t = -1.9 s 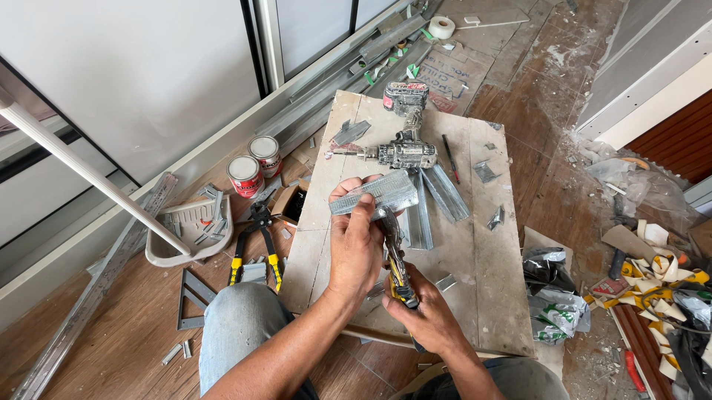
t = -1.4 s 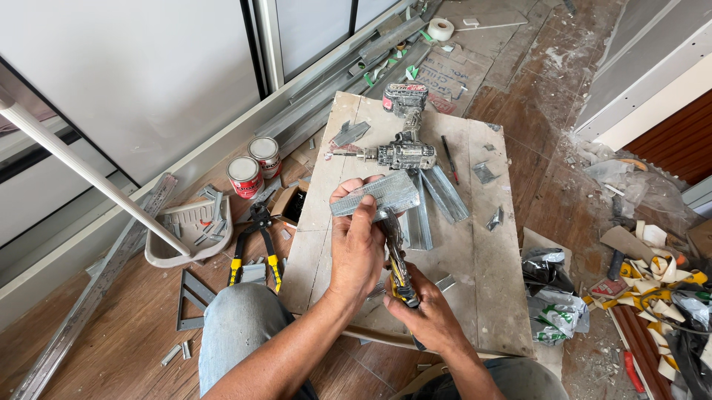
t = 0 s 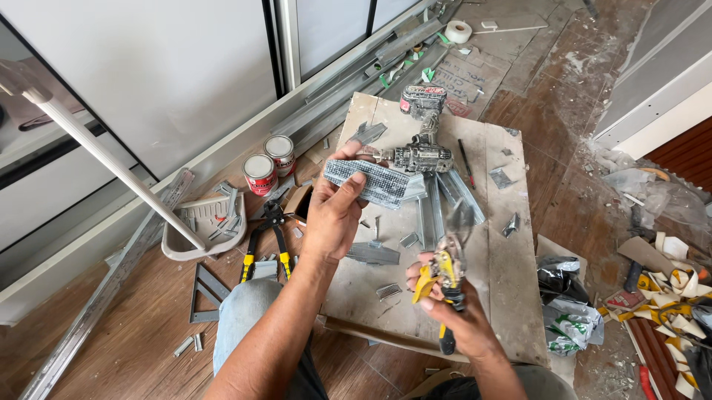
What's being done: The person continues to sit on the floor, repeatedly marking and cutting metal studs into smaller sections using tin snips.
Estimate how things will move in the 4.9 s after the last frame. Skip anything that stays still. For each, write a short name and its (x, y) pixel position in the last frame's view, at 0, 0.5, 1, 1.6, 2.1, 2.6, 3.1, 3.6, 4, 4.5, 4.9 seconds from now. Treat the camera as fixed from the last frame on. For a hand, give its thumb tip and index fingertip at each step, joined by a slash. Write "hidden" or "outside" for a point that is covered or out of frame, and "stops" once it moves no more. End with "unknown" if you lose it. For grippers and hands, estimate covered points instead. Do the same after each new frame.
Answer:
yellow and black tin snips: (447, 272) (458, 272) (487, 260) (462, 265) (414, 277) stops
short textured metal stud piece: (373, 183) (408, 227) (433, 231) (384, 190) (362, 172) (375, 177) (382, 182) stops
left hand: (361, 175)/(356, 147) (408, 215)/(418, 201) (422, 227)/(414, 220) (391, 190)/(382, 182) (378, 191)/(363, 163) (391, 201)/(375, 164) (397, 205)/(382, 170) (399, 205)/(382, 171) (399, 206)/(385, 175) (399, 204)/(380, 165) (396, 203)/(382, 174)
right hand: (423, 302)/(421, 260) (442, 307)/(425, 262) (492, 281)/(465, 265) (442, 293)/(427, 260) (400, 303)/(401, 273) (399, 304)/(398, 277) (400, 301)/(399, 277) (402, 299)/(399, 276) (402, 300)/(401, 277) (402, 299)/(402, 275) (397, 296)/(401, 283)

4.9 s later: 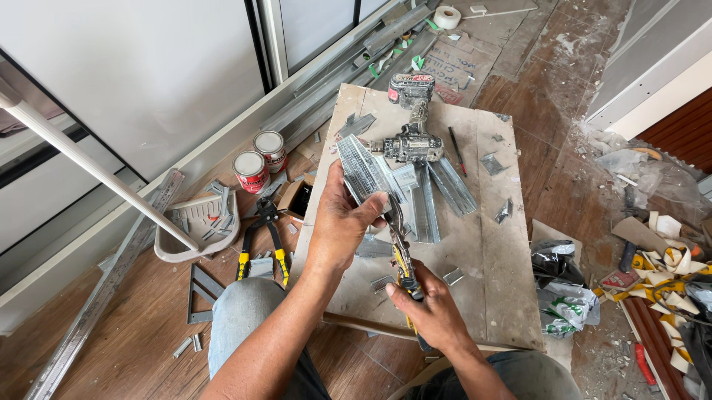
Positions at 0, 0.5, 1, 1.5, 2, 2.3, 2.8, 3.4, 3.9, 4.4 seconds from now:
short textured metal stud piece: (367, 173) (375, 179) (366, 181) (376, 189) stops
left hand: (383, 194)/(368, 165) (394, 199)/(378, 173) (384, 189)/(370, 158) (382, 190)/(378, 169) (380, 190)/(375, 165) (385, 195)/(379, 183) (382, 193)/(379, 175) (383, 192)/(378, 168) (386, 195)/(382, 182) (384, 194)/(378, 183)

